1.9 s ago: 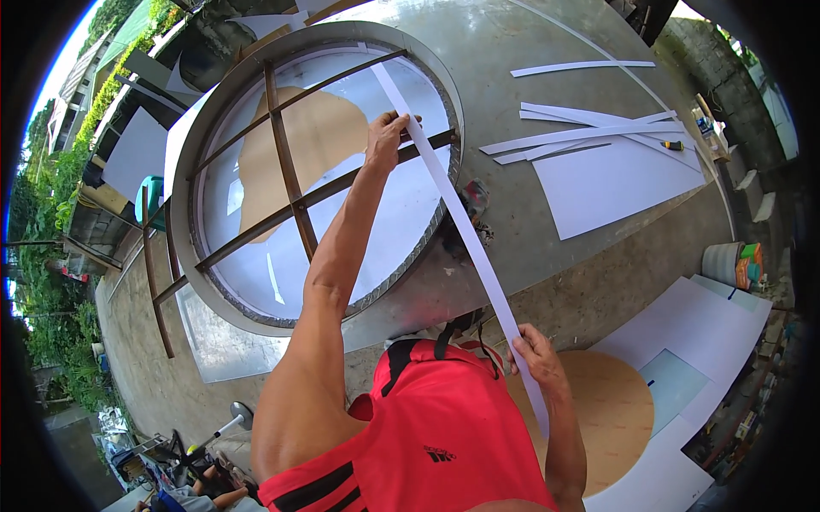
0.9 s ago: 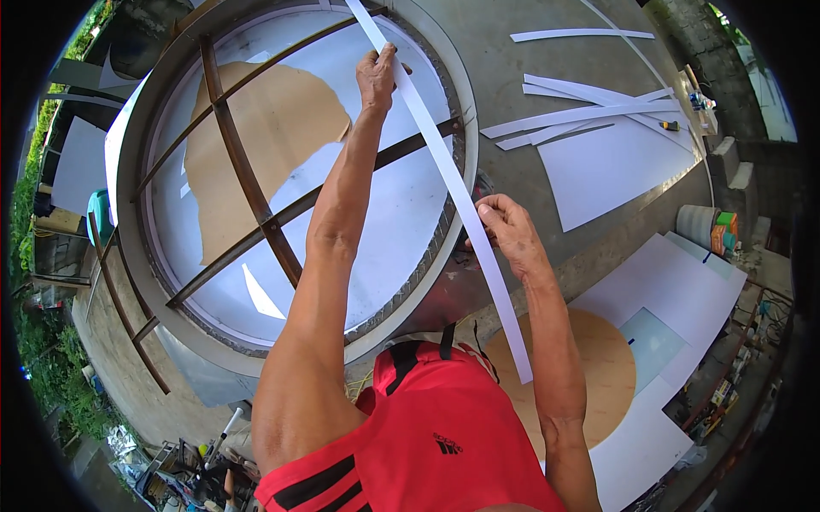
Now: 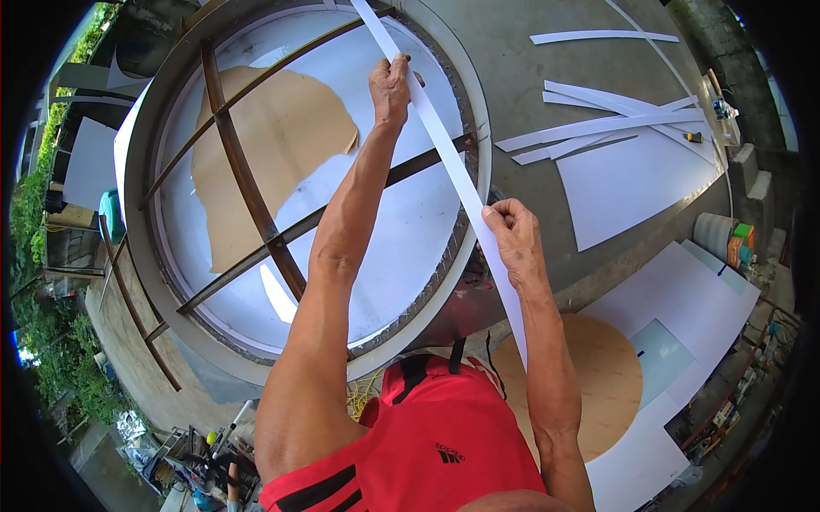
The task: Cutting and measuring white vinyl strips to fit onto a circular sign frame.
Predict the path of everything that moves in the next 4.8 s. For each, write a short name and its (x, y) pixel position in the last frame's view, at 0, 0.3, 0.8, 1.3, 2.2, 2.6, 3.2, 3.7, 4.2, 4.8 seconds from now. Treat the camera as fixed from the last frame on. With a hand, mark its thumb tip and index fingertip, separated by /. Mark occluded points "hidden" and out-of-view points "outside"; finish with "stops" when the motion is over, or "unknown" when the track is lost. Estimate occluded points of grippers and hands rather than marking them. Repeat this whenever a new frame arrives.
right hand: (484, 210)/(487, 219) (485, 208)/(487, 217) (491, 202)/(492, 210) (491, 202)/(488, 206) (490, 190)/(493, 196) (494, 194)/(495, 198) (492, 191)/(494, 196) (484, 192)/(490, 198) (491, 189)/(494, 198) (491, 188)/(495, 197)

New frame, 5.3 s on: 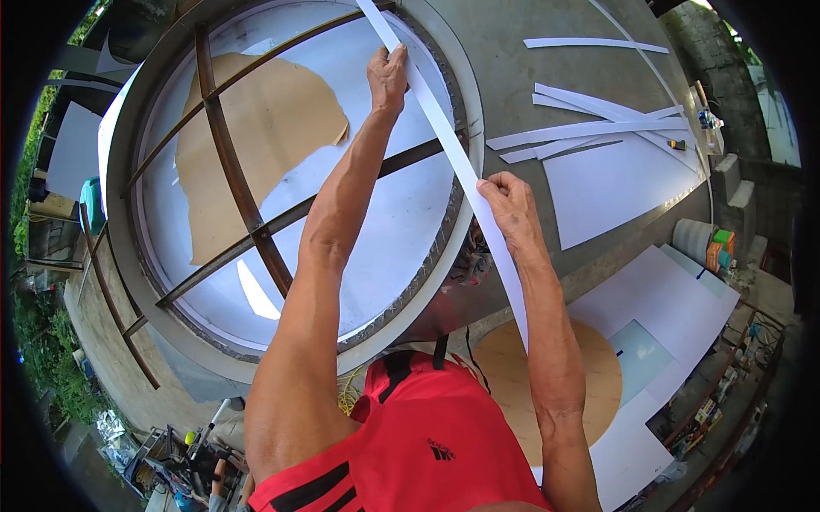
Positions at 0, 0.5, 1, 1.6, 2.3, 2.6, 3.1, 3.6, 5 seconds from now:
long white vinyl strip: (456, 156) (465, 140) (568, 210) (657, 156) (633, 134) (617, 133) (615, 128) (606, 113) (604, 225)
bunch of white vinyl strips: (602, 127) (602, 127) (602, 127) (596, 112) (596, 122) (603, 131) (593, 131) (585, 112) (586, 78)
rectangular white vinyl sheet: (610, 186) (610, 186) (610, 186) (610, 186) (610, 186) (610, 186) (610, 186) (605, 182) (588, 134)
left hand: (402, 45)/(407, 54) (416, 9)/(427, 11) unknown
right hand: (482, 185)/(483, 193) (493, 214)/(489, 214) (515, 278)/(513, 262) (655, 209)/(654, 195) (636, 176)/(640, 163) (617, 184)/(622, 168) (617, 192)/(627, 175) (611, 180)/(621, 162) (662, 236)/(653, 221)

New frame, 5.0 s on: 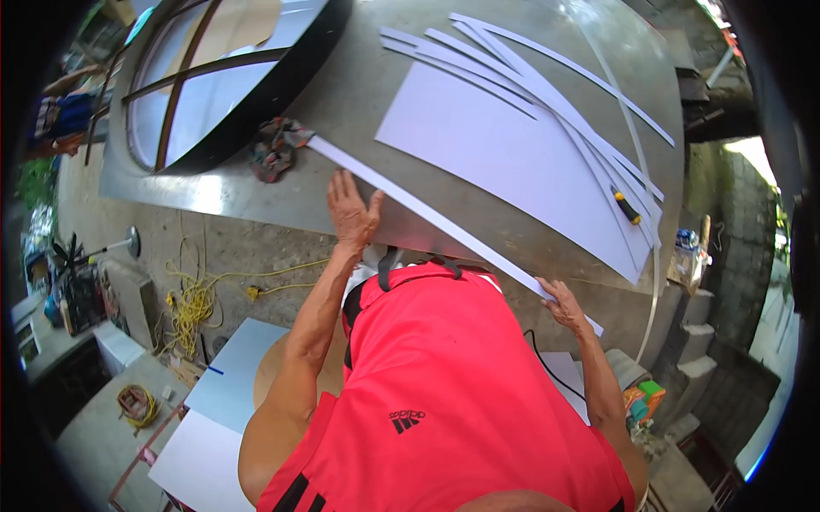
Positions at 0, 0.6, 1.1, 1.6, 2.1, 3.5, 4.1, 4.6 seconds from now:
long white vinyl strip: (451, 229) (479, 196) (432, 248) (392, 290) (423, 326) (401, 299) (396, 281) (363, 187)
yellow and black utility knife: (625, 206) (625, 206) (625, 206) (615, 198) (479, 180) (368, 169) (373, 178) (371, 179)
left hand: (380, 193)/(346, 171) (345, 90)/(344, 76) unknown
right hand: (545, 304)/(538, 278) (562, 282)/(562, 260) (622, 228)/(629, 214) (617, 210)/(623, 198) (490, 184)/(483, 179) (376, 179)/(389, 168) (386, 184)/(397, 176) (386, 189)/(393, 180)

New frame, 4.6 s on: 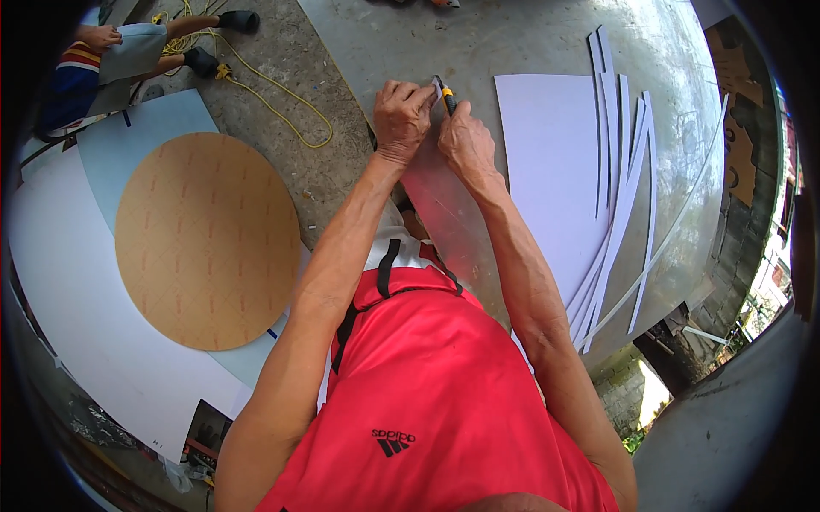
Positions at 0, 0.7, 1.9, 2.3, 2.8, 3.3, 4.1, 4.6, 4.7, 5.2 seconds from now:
long white vinyl strip: (432, 95) (434, 96) (429, 107) (345, 242) (350, 252) (427, 151) outside hidden hidden outside
yellow and black utility knife: (448, 99) (447, 101) (489, 155) (501, 168) stops
left hand: (435, 99)/(435, 87) (433, 104)/(434, 90) (442, 114)/(429, 91) (467, 162)/(462, 132) (466, 189)/(465, 158) (452, 162)/(436, 134) unknown
right hand: (445, 119)/(460, 120) (449, 127)/(459, 124) (484, 167)/(501, 164) (485, 134)/(470, 141) (474, 164)/(480, 169) (550, 195)/(562, 185) (368, 13)/outside outside outside outside

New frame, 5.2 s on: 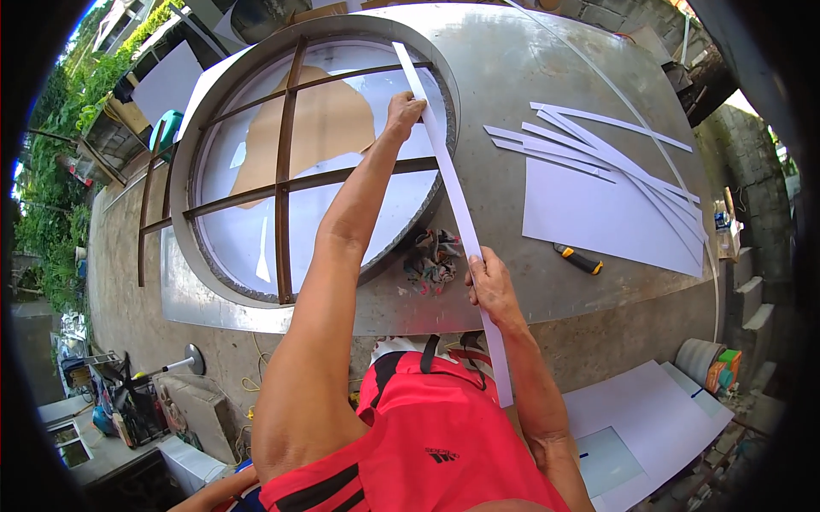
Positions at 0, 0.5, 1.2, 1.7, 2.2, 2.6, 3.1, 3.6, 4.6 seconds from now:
long white vinyl strip: (455, 192) (450, 190) (441, 182) (444, 179) (444, 179) (444, 181) (445, 177) (442, 177) (447, 184)
left hand: (425, 101)/(426, 100) (429, 105)/(429, 101) (427, 135)/(431, 137) (430, 99)/(433, 101) (428, 87)/(433, 94) (429, 89)/(433, 91) (425, 85)/(428, 83) (424, 80)/(423, 74) (423, 82)/(424, 75)
right hand: (471, 257)/(468, 256) (453, 255)/(464, 240) (470, 319)/(485, 299) (449, 263)/(467, 237) (445, 252)/(463, 227) (442, 251)/(462, 226) (446, 240)/(464, 208) (443, 239)/(460, 210) (451, 190)/(456, 200)

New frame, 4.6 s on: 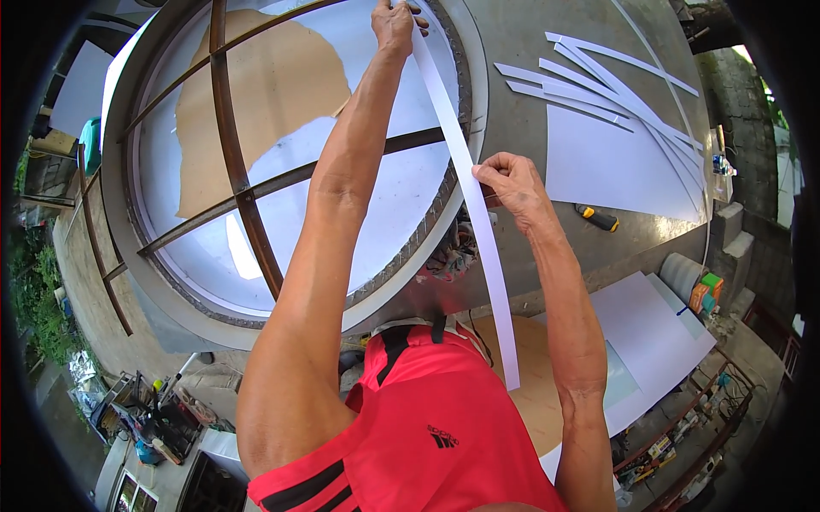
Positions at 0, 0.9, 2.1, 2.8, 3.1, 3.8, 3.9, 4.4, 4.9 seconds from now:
long white vinyl strip: (459, 147) (451, 138) (443, 141) (447, 152) stops
right hand: (475, 168)/(478, 175) (478, 174)/(478, 180) (472, 181)/(473, 189) (471, 179)/(470, 185) (471, 181)/(472, 187) (472, 182)/(475, 184) (472, 185)/(474, 184) (464, 207)/(471, 196) (463, 206)/(471, 198)

